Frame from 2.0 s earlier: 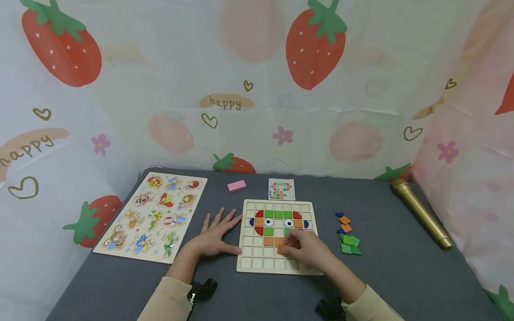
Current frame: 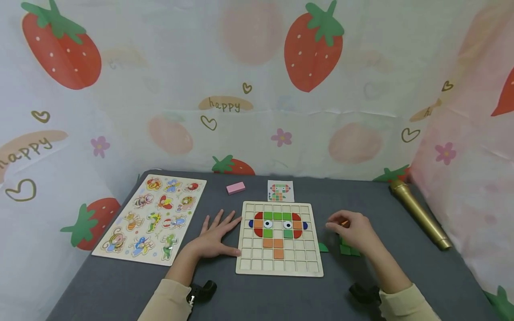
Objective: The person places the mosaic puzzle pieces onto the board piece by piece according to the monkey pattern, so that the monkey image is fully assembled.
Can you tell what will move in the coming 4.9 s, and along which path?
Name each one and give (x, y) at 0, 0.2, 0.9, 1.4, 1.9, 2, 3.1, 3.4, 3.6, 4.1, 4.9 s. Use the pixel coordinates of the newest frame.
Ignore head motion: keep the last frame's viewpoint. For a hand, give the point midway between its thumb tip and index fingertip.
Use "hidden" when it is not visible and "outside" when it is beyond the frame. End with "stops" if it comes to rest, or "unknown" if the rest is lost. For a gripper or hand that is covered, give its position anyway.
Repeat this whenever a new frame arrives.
orange square tile: hidden hidden (343, 222) (343, 221) (342, 222) (341, 222) (316, 234) (307, 241) (301, 245) (290, 255) (280, 262)
right hand: (320, 219) (325, 216) (337, 212) (334, 217) (333, 218) (332, 218) (308, 229) (301, 234) (296, 238) (285, 247) (275, 255)

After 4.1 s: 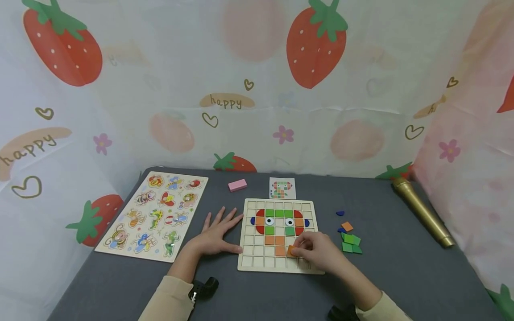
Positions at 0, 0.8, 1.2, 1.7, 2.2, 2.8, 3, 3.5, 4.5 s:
orange square tile: (292, 252) (282, 260) stops
right hand: (287, 245) (277, 252) (275, 253) (276, 254) (283, 246) (310, 237) (324, 231) (345, 225) (345, 232)

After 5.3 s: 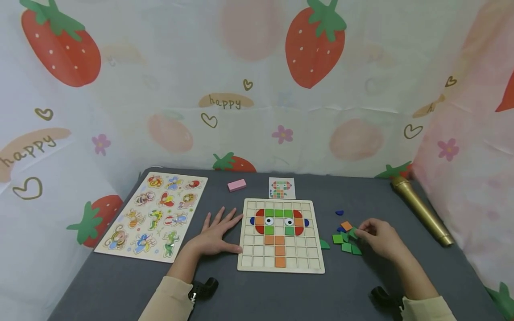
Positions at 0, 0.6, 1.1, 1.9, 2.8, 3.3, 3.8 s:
dark green square tile: (353, 234) (336, 224) (313, 226) (288, 234) (270, 248) stops
right hand: (346, 227) (330, 218) (308, 219) (284, 230) (266, 241) (268, 242) (294, 235)

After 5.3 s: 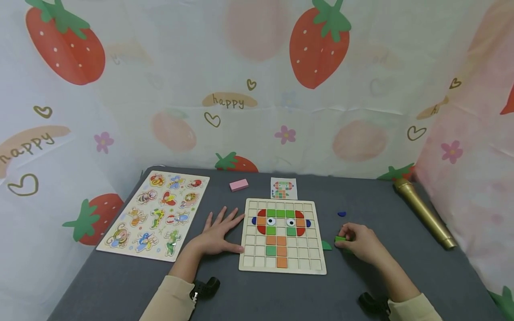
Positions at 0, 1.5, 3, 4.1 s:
light green square tile: (340, 240) (297, 239) (270, 259) (270, 262)
right hand: (329, 236) (291, 233) (267, 251) (289, 244)

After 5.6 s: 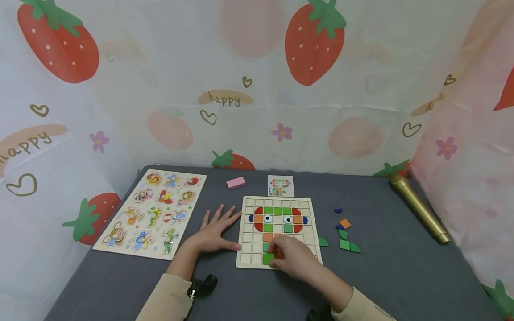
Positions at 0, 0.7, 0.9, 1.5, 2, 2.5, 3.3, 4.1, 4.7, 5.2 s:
light green square tile: (267, 259) (329, 245) (333, 245) stops
dark green square tile: (345, 244) (345, 244) (345, 244) (333, 239) (286, 245) (268, 258) stops
green quarter-circle tile: (355, 248) (355, 248) (355, 248) (355, 248) (355, 248) (355, 248) (355, 248) (354, 247) (347, 241) (323, 240)
right hand: (265, 253) (322, 236) (334, 237) (326, 232) (284, 236) (265, 248) (299, 238) (344, 240) (337, 237) (317, 233)

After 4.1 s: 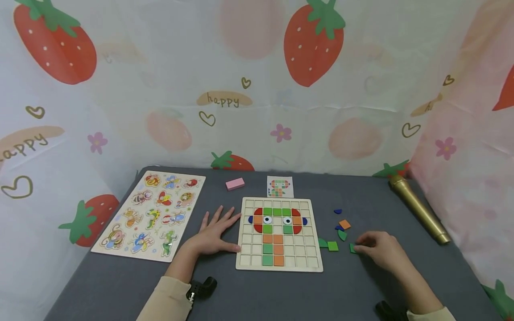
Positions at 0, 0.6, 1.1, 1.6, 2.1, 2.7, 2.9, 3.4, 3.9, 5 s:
light green square tile: (333, 246) (333, 246) (333, 246) (333, 246) (333, 246) (333, 246) (332, 246) (332, 247) (333, 246) (305, 240)
green quarter-circle tile: (353, 248) (347, 242) (323, 241) (297, 245) (289, 249) stops
right hand: (344, 240) (337, 238) (317, 234) (293, 238) (284, 242) (285, 241) (293, 237) (320, 237) (324, 242) (298, 234)

